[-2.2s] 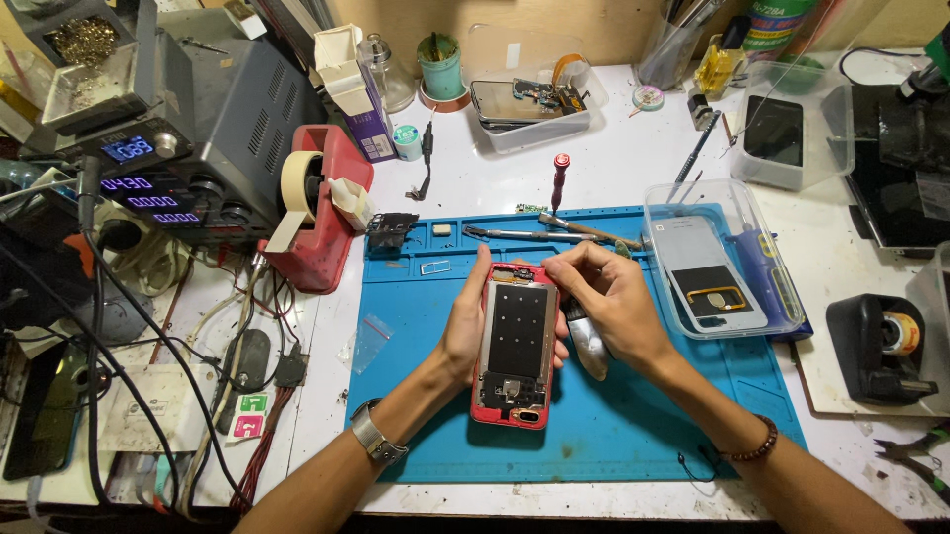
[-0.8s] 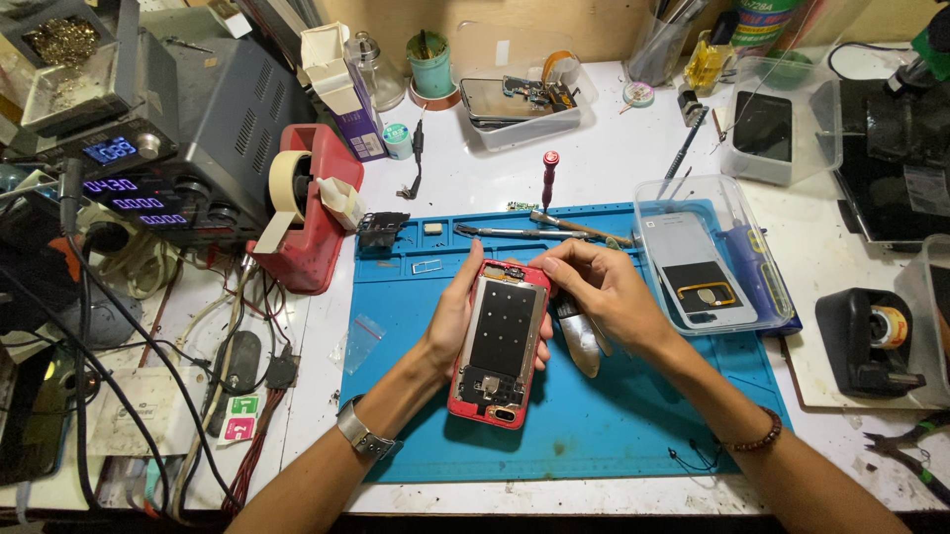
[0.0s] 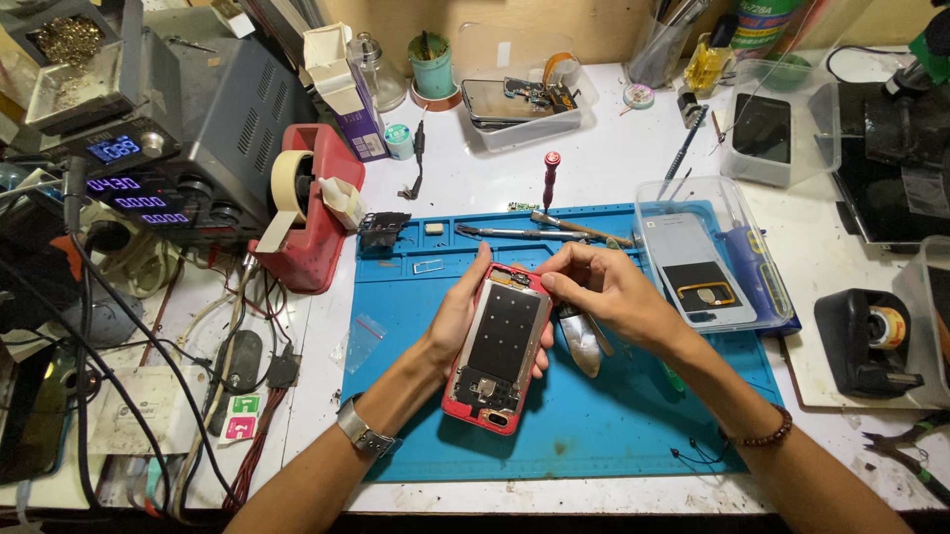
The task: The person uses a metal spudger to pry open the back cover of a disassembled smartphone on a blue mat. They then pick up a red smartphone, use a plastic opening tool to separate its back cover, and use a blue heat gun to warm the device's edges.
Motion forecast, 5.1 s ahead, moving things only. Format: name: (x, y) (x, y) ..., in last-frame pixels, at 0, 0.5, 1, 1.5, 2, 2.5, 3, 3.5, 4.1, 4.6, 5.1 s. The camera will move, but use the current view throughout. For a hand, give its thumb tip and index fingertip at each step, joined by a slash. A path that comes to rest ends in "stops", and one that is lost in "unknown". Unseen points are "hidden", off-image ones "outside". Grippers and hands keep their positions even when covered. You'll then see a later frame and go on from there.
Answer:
red smartphone frame: (500, 347) (500, 347) (505, 350) (512, 360) (510, 359) (504, 354) (504, 356) (515, 360) (508, 359) (509, 364) (515, 370)
left hand: (485, 252)/(553, 299) (486, 248)/(552, 315) (485, 250)/(560, 313) (498, 260)/(571, 334) (494, 258)/(567, 323) (491, 249)/(559, 333) (493, 251)/(559, 338) (499, 255)/(571, 338) (489, 255)/(566, 338) (499, 260)/(566, 350) (505, 266)/(571, 357)
right hand: (539, 280)/(533, 281) (537, 274)/(535, 280) (537, 273)/(538, 280) (530, 279)/(550, 292) (537, 281)/(539, 290) (540, 276)/(536, 286) (543, 281)/(538, 289) (570, 242)/(555, 260) (532, 283)/(515, 273) (524, 293)/(516, 298) (519, 291)/(533, 308)

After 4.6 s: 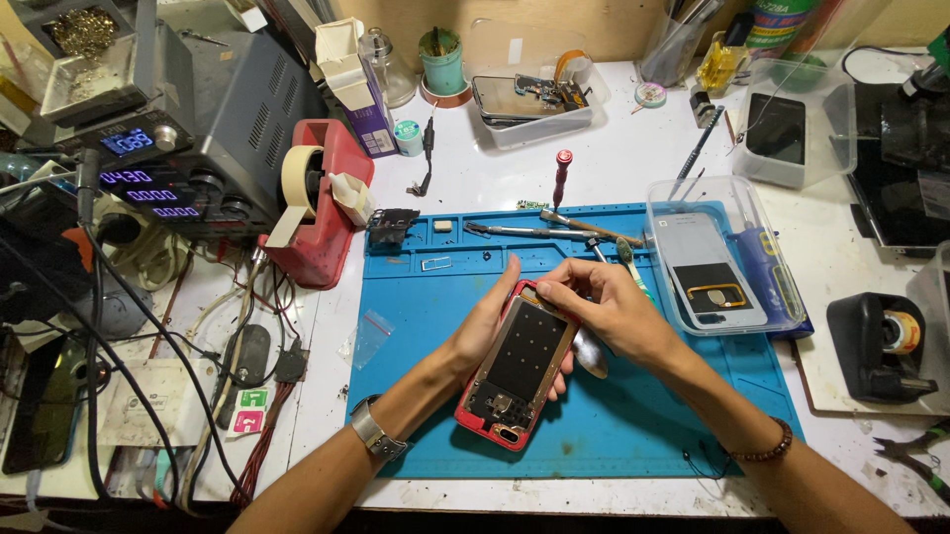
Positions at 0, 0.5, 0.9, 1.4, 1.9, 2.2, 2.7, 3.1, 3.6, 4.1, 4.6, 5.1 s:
red smartphone frame: (518, 363) (524, 370) (521, 369) (519, 364) (524, 367) (529, 376) (532, 367) (536, 365) (535, 360) (519, 351) (505, 355) (503, 350)
blue electric tool with metal rod tip: (769, 276) (769, 276) (769, 276) (769, 276) (769, 276) (769, 276) (769, 276) (769, 276) (794, 291) (881, 266) (629, 351) (589, 341)
left hand: (509, 259)/(575, 350) (514, 265)/(580, 358) (512, 261)/(579, 353) (506, 256)/(575, 348) (513, 262)/(581, 351) (514, 269)/(587, 357) (517, 264)/(590, 346) (517, 264)/(592, 317) (495, 267)/(577, 284) (482, 260)/(546, 277) (488, 276)/(496, 279) (480, 240)/(483, 229)
right hand: (534, 293)/(526, 297) (529, 290)/(542, 308) (537, 292)/(539, 302) (535, 285)/(536, 298) (538, 288)/(539, 298) (530, 287)/(549, 312) (577, 248)/(561, 236) (807, 182)/(794, 222) (755, 277)/(789, 259) (841, 245)/(836, 252) (598, 333)/(584, 319) (553, 321)/(545, 326)

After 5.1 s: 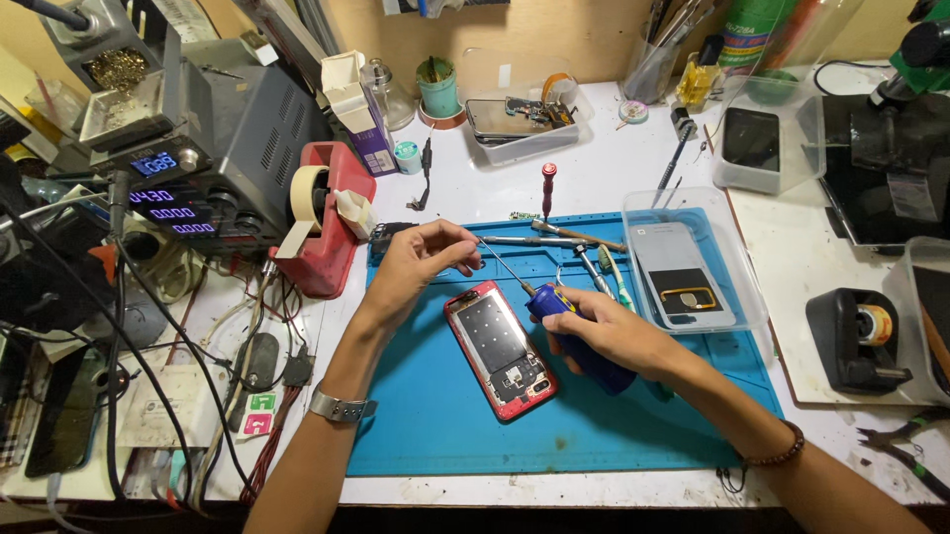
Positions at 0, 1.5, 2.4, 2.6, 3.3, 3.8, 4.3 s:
red smartphone frame: (500, 350) (500, 350) (504, 355) (508, 349) (481, 315) (477, 310) (456, 295)
blue electric tool with metal rod tip: (579, 338) (572, 356) (549, 347) (557, 342) (555, 355) (550, 351) (545, 345)
left hand: (476, 247)/(479, 238) (405, 207)/(410, 219) (482, 312)/(483, 296) (496, 314)/(499, 295) (428, 237)/(496, 237) (432, 257)/(477, 238) (405, 249)/(437, 239)
right hand: (546, 322)/(539, 327) (537, 333)/(538, 356) (515, 379)/(533, 338) (515, 375)/(533, 316) (544, 320)/(528, 332) (525, 340)/(542, 358) (519, 346)/(513, 320)

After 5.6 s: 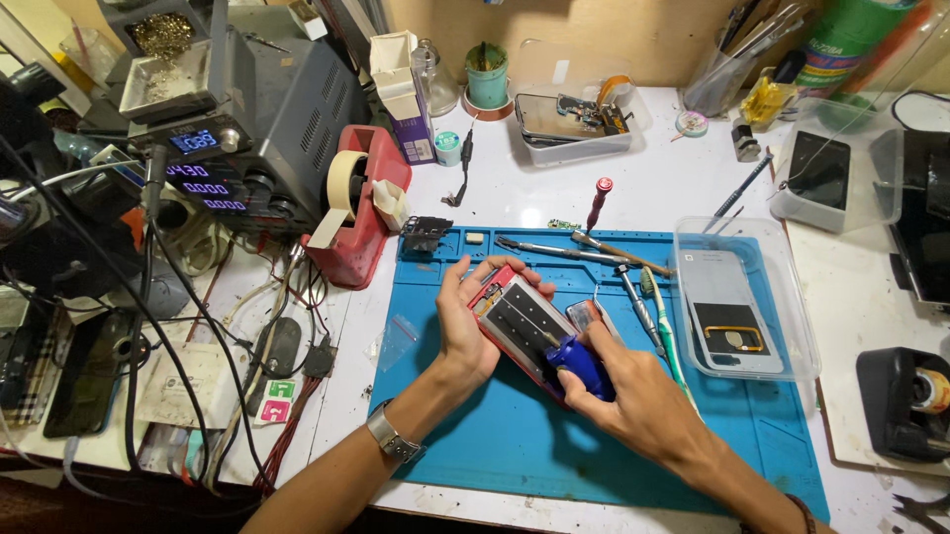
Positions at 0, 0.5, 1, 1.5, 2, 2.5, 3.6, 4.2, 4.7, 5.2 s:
blue electric tool with metal rod tip: (586, 374) (586, 377) (584, 388) (584, 386) (586, 388) (586, 391) (602, 390) (602, 391) (602, 391) (592, 389)
right hand: (559, 381)/(578, 357) (563, 376)/(580, 373) (555, 388)/(555, 363) (555, 388)/(556, 367) (555, 389)/(546, 359) (556, 392)/(555, 376) (573, 366)/(572, 343) (573, 366)/(582, 363) (573, 367)/(574, 354) (561, 382)/(571, 376)

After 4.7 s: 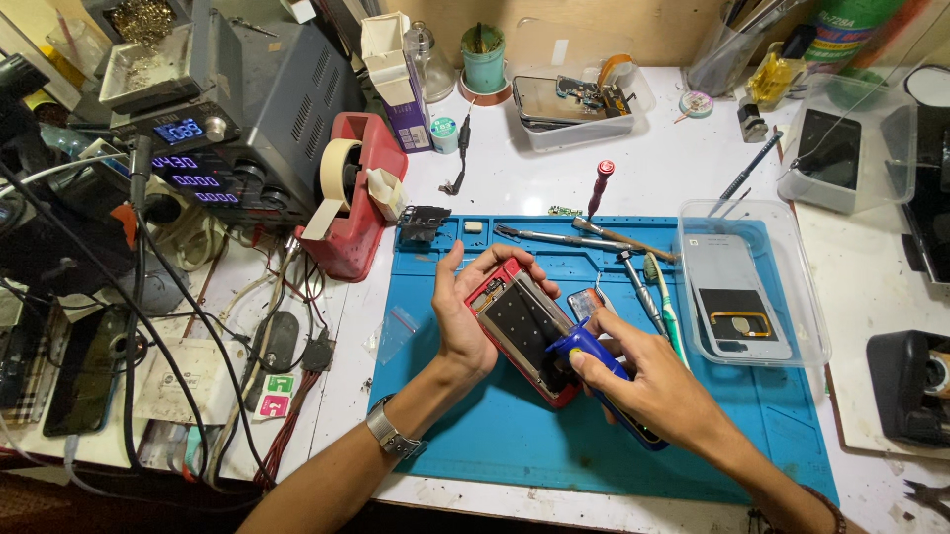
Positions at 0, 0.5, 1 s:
right hand: (574, 357)/(575, 344) (562, 373)/(572, 367) (558, 378)/(562, 367)

